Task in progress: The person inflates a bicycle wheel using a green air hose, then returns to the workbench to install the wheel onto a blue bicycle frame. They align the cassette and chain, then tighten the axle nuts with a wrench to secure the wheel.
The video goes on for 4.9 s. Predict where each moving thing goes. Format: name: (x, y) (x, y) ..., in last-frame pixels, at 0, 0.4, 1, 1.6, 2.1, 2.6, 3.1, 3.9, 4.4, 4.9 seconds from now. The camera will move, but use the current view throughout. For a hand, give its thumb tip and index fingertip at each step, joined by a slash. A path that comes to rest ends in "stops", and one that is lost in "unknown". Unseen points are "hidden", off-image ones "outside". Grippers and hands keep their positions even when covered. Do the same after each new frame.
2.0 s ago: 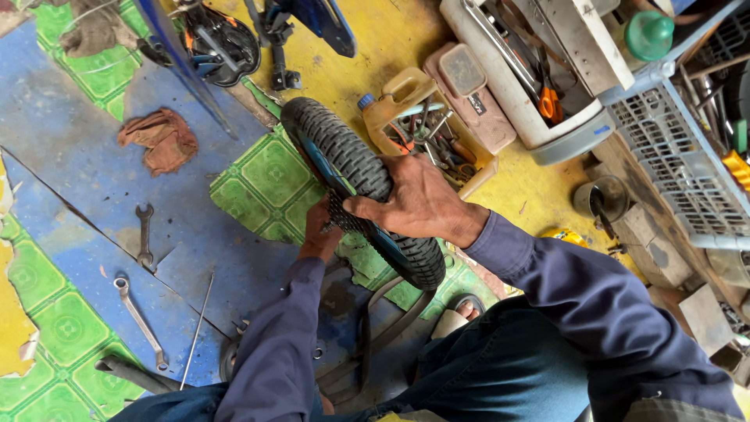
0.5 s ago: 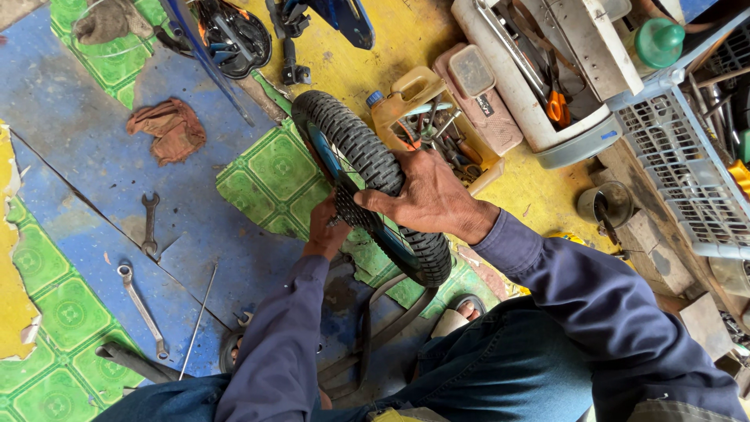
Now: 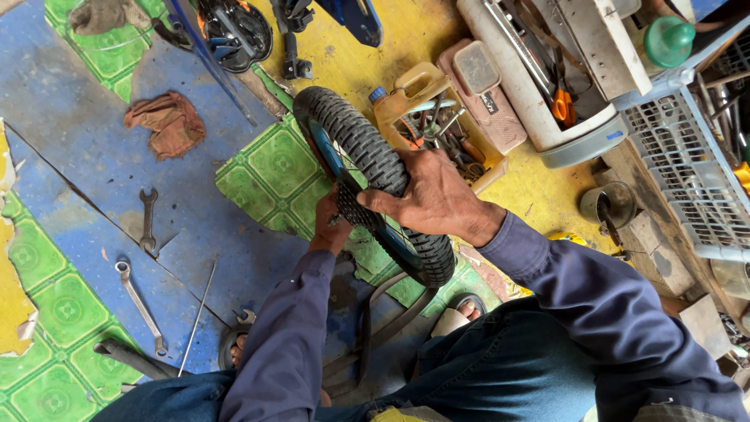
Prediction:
bicycle wheel with blue rim and knobby tire: (373, 188) (373, 187) (376, 186) (395, 166) (417, 155) (418, 157) (408, 156) (408, 161) stops
small metal axle nut: hidden hidden hidden (333, 191) (343, 194) hidden hidden (359, 186) (370, 190) (378, 193)
left hand: (364, 193)/(358, 173) (365, 197)/(362, 179) (361, 205)/(363, 191) (337, 186)/(332, 185) (347, 192)/(341, 192) (361, 190)/(366, 174) (367, 191)/(374, 182) (369, 183)/(364, 178) (373, 186)/(370, 182) (372, 187)/(369, 185)
right hand: (369, 201)/(380, 175) (372, 201)/(388, 182) (375, 194)/(396, 177) (426, 148)/(423, 138) (473, 117)/(466, 116) (469, 121)/(464, 116) (446, 114)/(447, 110) (448, 126)/(452, 118) (443, 127)/(448, 121) (440, 126)/(442, 113)

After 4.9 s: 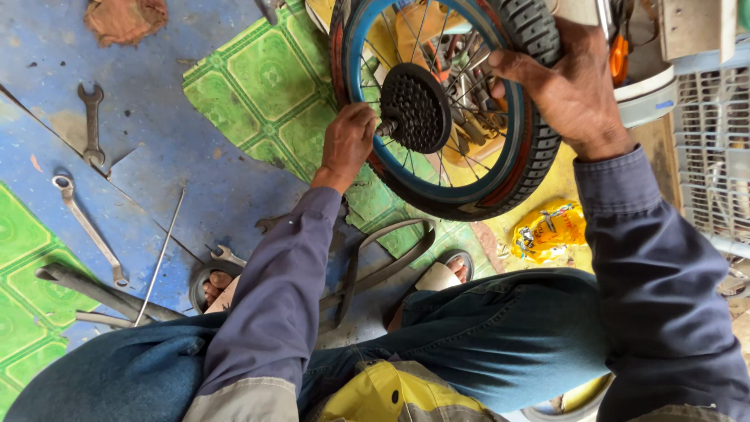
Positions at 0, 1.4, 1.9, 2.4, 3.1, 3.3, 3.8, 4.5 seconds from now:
bicycle wheel with blue rim and knobby tire: (439, 100) (436, 96) (433, 101) (433, 102) (429, 108) (433, 111) (391, 125) (421, 151)
small metal axle nut: (382, 127) (367, 131) (362, 136) (361, 131) (364, 133) (361, 137) hidden hidden
left hand: (375, 119)/(372, 116) (365, 122)/(368, 120) (359, 133)/(363, 117) (360, 129)/(362, 109) (362, 121)/(366, 112) (363, 127)/(366, 112) (235, 44)/(252, 63) (463, 32)/(435, 28)
right hand: (495, 58)/(500, 40) (482, 70)/(486, 58) (469, 83)/(481, 71) (474, 80)/(483, 67) (466, 94)/(481, 77) (464, 95)/(477, 65) (385, 173)/(412, 129) (425, 130)/(425, 87)

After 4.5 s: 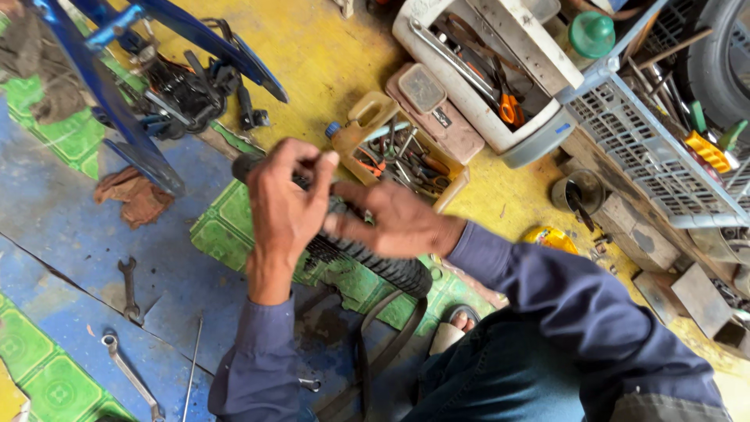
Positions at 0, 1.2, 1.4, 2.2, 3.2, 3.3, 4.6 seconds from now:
bicycle wheel with blue rim and knobby tire: (340, 234) (344, 220) (335, 223) (339, 210) (307, 201) (310, 199) (341, 219)
left hand: (334, 153)/(317, 156) (340, 133)/(337, 149) (334, 129)/(333, 147) (218, 165)/(219, 153) (180, 105)/(194, 113) (182, 110)/(191, 112) (168, 113)/(183, 107)
right hand: (335, 219)/(333, 190) (434, 100)/(432, 97) (427, 92)/(435, 89) (374, 243)/(379, 227) (360, 225)/(364, 207) (355, 230)/(358, 211) (412, 287)/(411, 265)

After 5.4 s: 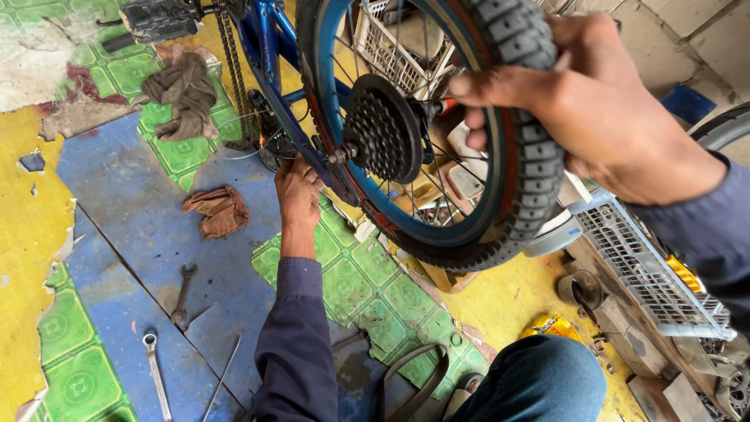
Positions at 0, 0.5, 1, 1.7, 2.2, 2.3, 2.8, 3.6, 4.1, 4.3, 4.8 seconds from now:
bicycle wheel with blue rim and knobby tire: (420, 123) (407, 94) (394, 74) (407, 86) (414, 86) (413, 86) (411, 95) (412, 118) (418, 130) stops
left hand: (303, 146)/(304, 140) (303, 150)/(302, 149) (302, 152)/(299, 146) (322, 171)/(310, 154) (330, 161)/(313, 166) (331, 160)/(314, 165) (332, 161)/(313, 164) (336, 161)/(318, 155) (327, 169)/(312, 154) (324, 166)/(310, 156) (302, 163)/(308, 144)
right hand: (478, 87)/(481, 83) outside/(435, 25) outside/(424, 16) outside/(435, 29) (450, 9)/(438, 35) (455, 9)/(442, 37) (437, 12)/(427, 38) (421, 49)/(422, 62) (434, 94)/(437, 26) (426, 95)/(423, 27) (422, 73)/(427, 26)

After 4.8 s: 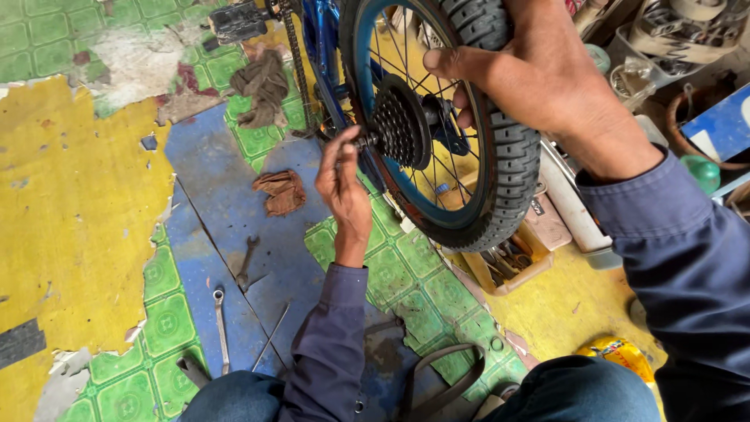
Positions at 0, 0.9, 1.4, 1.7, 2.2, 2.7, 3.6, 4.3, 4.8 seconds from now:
bicycle wheel with blue rim and knobby tire: (434, 117) (417, 121) (420, 120) (424, 116) (420, 123) (423, 125) (427, 123) (392, 119) (372, 95)
left hand: (344, 152)/(350, 134) (353, 138)/(361, 134) (357, 141)/(360, 134) (365, 143)/(361, 132) (365, 153)/(363, 140) (356, 152)/(364, 133) (361, 151)/(366, 135) (324, 149)/(336, 135) (317, 132)/(316, 159)
right hand: (436, 64)/(446, 17) (402, 47)/(407, 19) (411, 39)/(416, 22) (414, 29)/(413, 17) (406, 51)/(412, 33) (406, 47)/(410, 38) (452, 30)/(440, 38) (488, 115)/(463, 121) (427, 216)/(439, 151)

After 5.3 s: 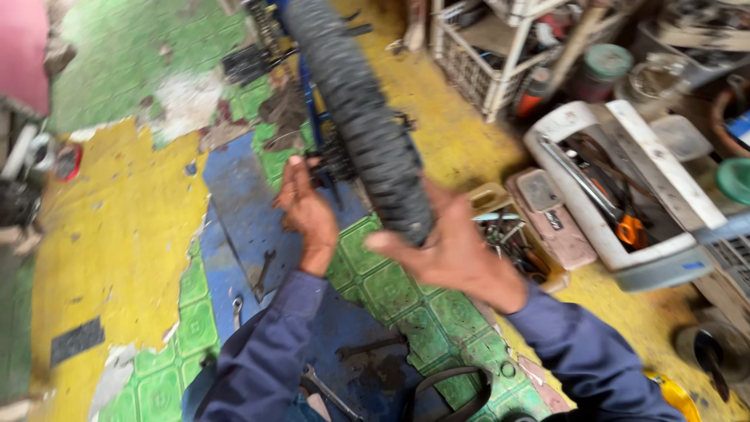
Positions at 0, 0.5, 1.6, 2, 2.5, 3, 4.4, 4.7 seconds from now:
bicycle wheel with blue rim and knobby tire: (357, 117) (374, 144) (349, 151) (347, 146) (368, 141) (395, 148) (385, 154) (410, 154)
left hand: (295, 162)/(315, 164) (309, 168)/(325, 164) (298, 171)/(311, 178) (299, 178)/(309, 179) (330, 176)/(320, 172) (338, 172)/(323, 172) (281, 136)/(287, 138) (295, 109)/(302, 109)
right hand: (378, 236)/(387, 185) (397, 218)/(396, 163) (394, 264)/(402, 217) (441, 195)/(442, 157) (403, 157)/(411, 116) (439, 133)/(430, 124) (453, 200)/(467, 152) (475, 203)/(494, 148)

